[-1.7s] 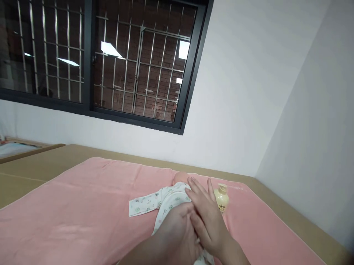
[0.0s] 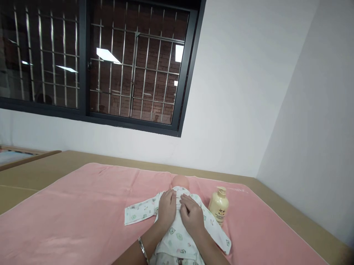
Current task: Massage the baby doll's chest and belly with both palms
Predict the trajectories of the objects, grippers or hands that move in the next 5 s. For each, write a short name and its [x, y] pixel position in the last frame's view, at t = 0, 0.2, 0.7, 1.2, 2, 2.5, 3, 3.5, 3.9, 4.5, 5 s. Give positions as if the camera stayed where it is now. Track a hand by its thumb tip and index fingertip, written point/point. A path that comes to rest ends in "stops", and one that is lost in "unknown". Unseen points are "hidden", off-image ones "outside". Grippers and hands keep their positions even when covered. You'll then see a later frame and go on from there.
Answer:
left hand: [174, 191]/[178, 195] [174, 192]/[178, 193] [174, 194]/[177, 192] [174, 196]/[177, 192] [178, 195]/[181, 192] [179, 196]/[180, 193] [180, 196]/[181, 192] [178, 196]/[176, 190] stops
right hand: [184, 204]/[177, 198] [184, 198]/[182, 190] [187, 199]/[184, 196] [185, 199]/[181, 191] [186, 199]/[182, 192] [186, 198]/[182, 192] [186, 199]/[182, 190] [187, 198]/[185, 191] [187, 198]/[185, 191] [185, 200]/[180, 190] [186, 198]/[185, 190]

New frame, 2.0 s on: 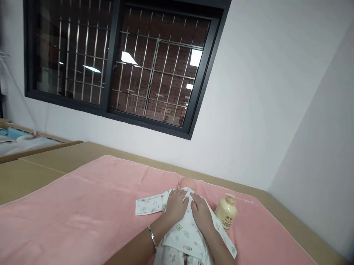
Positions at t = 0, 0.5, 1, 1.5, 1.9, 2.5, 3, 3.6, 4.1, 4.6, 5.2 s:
left hand: [186, 196]/[188, 193] [187, 197]/[188, 194] [188, 198]/[189, 194] [186, 198]/[184, 191] [186, 198]/[184, 192] [184, 199]/[188, 193] [185, 198]/[184, 191] [183, 197]/[181, 193] [182, 198]/[181, 193] [183, 197]/[180, 192] [182, 197]/[182, 197]

